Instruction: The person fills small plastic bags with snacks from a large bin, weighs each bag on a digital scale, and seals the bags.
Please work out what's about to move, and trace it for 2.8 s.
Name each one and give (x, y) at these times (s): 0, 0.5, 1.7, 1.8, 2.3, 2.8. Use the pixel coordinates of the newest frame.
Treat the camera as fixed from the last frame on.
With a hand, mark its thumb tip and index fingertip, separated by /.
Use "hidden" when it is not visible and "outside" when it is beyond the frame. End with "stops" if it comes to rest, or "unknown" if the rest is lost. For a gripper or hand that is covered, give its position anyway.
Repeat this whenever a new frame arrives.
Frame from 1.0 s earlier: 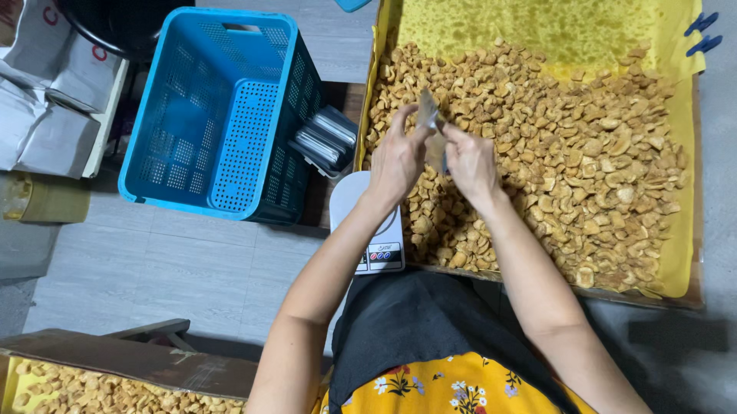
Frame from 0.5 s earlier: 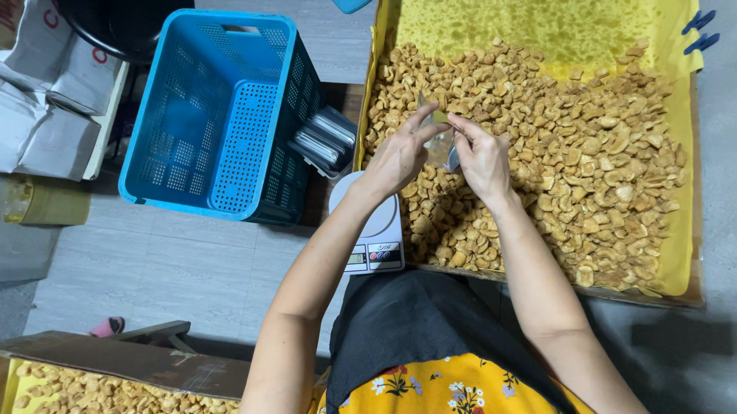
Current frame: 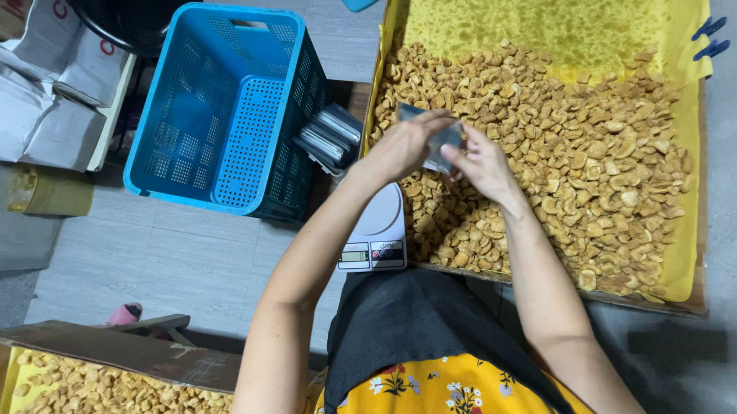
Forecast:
silver and clear plastic pouch: (438, 138) (447, 152) (479, 153) (478, 151) (448, 143) (413, 138)
left hand: (421, 145)/(449, 115) (375, 140)/(377, 112) (399, 145)/(407, 154) (400, 147)/(407, 155) (430, 152)/(438, 147) (388, 153)/(415, 110)
right hand: (459, 143)/(461, 123) (500, 157)/(498, 157) (537, 159)/(532, 153) (537, 156)/(532, 149) (463, 140)/(449, 134) (410, 235)/(411, 201)

